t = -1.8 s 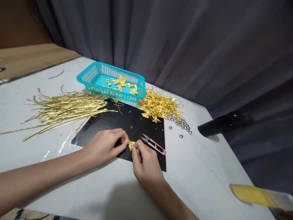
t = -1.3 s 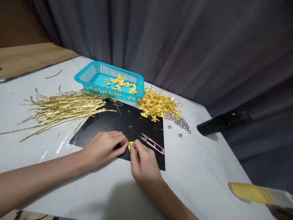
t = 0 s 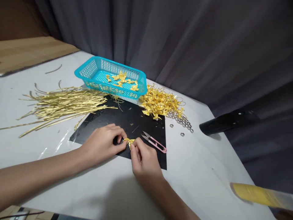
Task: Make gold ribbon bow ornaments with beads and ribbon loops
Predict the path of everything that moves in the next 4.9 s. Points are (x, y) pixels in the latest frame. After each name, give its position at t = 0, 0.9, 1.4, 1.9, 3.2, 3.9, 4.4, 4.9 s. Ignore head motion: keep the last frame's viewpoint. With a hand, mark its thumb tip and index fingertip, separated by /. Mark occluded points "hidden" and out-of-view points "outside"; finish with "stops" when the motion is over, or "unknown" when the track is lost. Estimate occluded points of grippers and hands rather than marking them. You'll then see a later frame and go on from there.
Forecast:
gold ribbon bow: (129, 142) (131, 142) (132, 141) (134, 146) (140, 167) stops
needle with gold thread: (131, 144) (130, 143) (131, 148) (135, 148) (205, 125) (188, 135) (186, 137) (186, 139)
left hand: (124, 140)/(124, 143) (126, 144)/(123, 150) (126, 143)/(123, 148) (129, 148)/(133, 149) (130, 165)/(137, 172) stops
right hand: (133, 146)/(135, 155) (132, 146)/(134, 155) (131, 151)/(128, 149) (138, 143)/(136, 145) (206, 124)/(206, 125) (189, 135)/(185, 136) (188, 138)/(184, 139) (190, 139)/(186, 140)

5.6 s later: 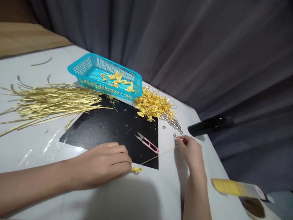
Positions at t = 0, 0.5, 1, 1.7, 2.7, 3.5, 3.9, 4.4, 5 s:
gold ribbon bow: (136, 170) (136, 169) (136, 169) (136, 171) (136, 173) (135, 173) (134, 173) (136, 177) (136, 176)
needle with gold thread: (177, 139) (177, 138) (176, 138) (156, 132) (138, 132) (134, 136) (128, 135) (137, 131) (158, 128)
silver bead: (174, 135) (174, 135) (174, 135) (154, 129) (132, 130) (129, 132) (124, 132) (135, 131) (157, 128)
right hand: (179, 139)/(176, 140) (180, 138)/(176, 139) (179, 139)/(175, 140) (157, 132)/(155, 134) (143, 133)/(141, 136) (139, 137)/(135, 139) (132, 136)/(129, 139) (136, 132)/(137, 133) (161, 127)/(160, 125)

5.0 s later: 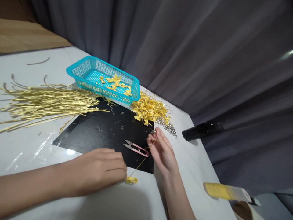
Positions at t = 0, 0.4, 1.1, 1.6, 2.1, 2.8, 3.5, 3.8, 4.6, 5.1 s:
gold ribbon bow: (131, 180) (127, 195) (128, 194) (129, 187) (129, 178) (125, 149) (125, 152) (125, 156) stops
needle with gold thread: (154, 132) (183, 131) (213, 116) (235, 111) (270, 121) (236, 116) (169, 119) (195, 110) (201, 112) (187, 131)
silver bead: (153, 132) (183, 129) (209, 117) (129, 180) (128, 164) (128, 145) (125, 147) (125, 151) stops
left hand: (121, 174)/(126, 183) (122, 184)/(124, 195) (121, 183)/(120, 191) (121, 178)/(123, 187) (120, 176)/(124, 185) (118, 151)/(120, 157) (117, 153)/(121, 159) (118, 156)/(120, 161) (124, 153)/(121, 155) (119, 153)/(119, 161)
right hand: (157, 131)/(156, 129) (188, 126)/(187, 126) (215, 113)/(217, 114) (235, 108)/(236, 109) (272, 116)/(274, 120) (231, 116)/(234, 117) (171, 122)/(170, 121) (193, 111)/(197, 108) (198, 112)/(202, 111) (189, 125)/(192, 125)

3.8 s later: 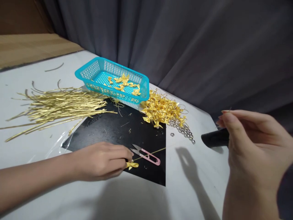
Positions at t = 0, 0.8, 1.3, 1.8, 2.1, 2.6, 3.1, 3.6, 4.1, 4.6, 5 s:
needle with gold thread: (225, 114) (237, 116) (214, 144) (136, 163) (135, 163) (135, 162) (134, 162) stops
silver bead: (131, 159) (131, 159) (131, 159) (131, 153) stops
left hand: (124, 165)/(126, 171) (130, 161)/(127, 163) (124, 161)/(125, 170) (124, 165)/(126, 173) (124, 165)/(125, 174) (125, 166)/(129, 169) (127, 164)/(128, 168) (128, 160)/(124, 166) (127, 161)/(125, 166) (127, 161)/(126, 166) (127, 159)/(125, 164)
right hand: (221, 114)/(228, 110) (231, 117)/(238, 114) (216, 135)/(223, 136) (139, 163)/(139, 170) (137, 163)/(138, 169) (137, 163)/(137, 168) (138, 164)/(139, 170) (137, 161)/(134, 167) (135, 162)/(133, 168) (137, 160)/(136, 167) (138, 160)/(137, 168)

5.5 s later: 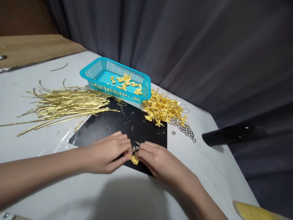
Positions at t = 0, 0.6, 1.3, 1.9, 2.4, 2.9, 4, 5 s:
gold ribbon bow: (134, 159) (134, 160) (134, 159) (134, 160) (130, 157) (133, 158) (136, 146) (135, 143)
needle with gold thread: (136, 155) (137, 155) (136, 155) (135, 155) hidden hidden (141, 140) (142, 150)
left hand: (129, 155)/(127, 160) (129, 155)/(127, 160) (129, 155)/(127, 160) (129, 156)/(127, 160) (129, 156)/(125, 160) (130, 154)/(128, 159) (133, 144)/(130, 148) (134, 140)/(131, 146)
right hand: (139, 156)/(138, 163) (141, 155)/(137, 161) (139, 156)/(137, 162) (138, 157)/(133, 161) (137, 160)/(134, 165) (141, 158)/(137, 162) (145, 146)/(139, 138) (148, 151)/(145, 155)

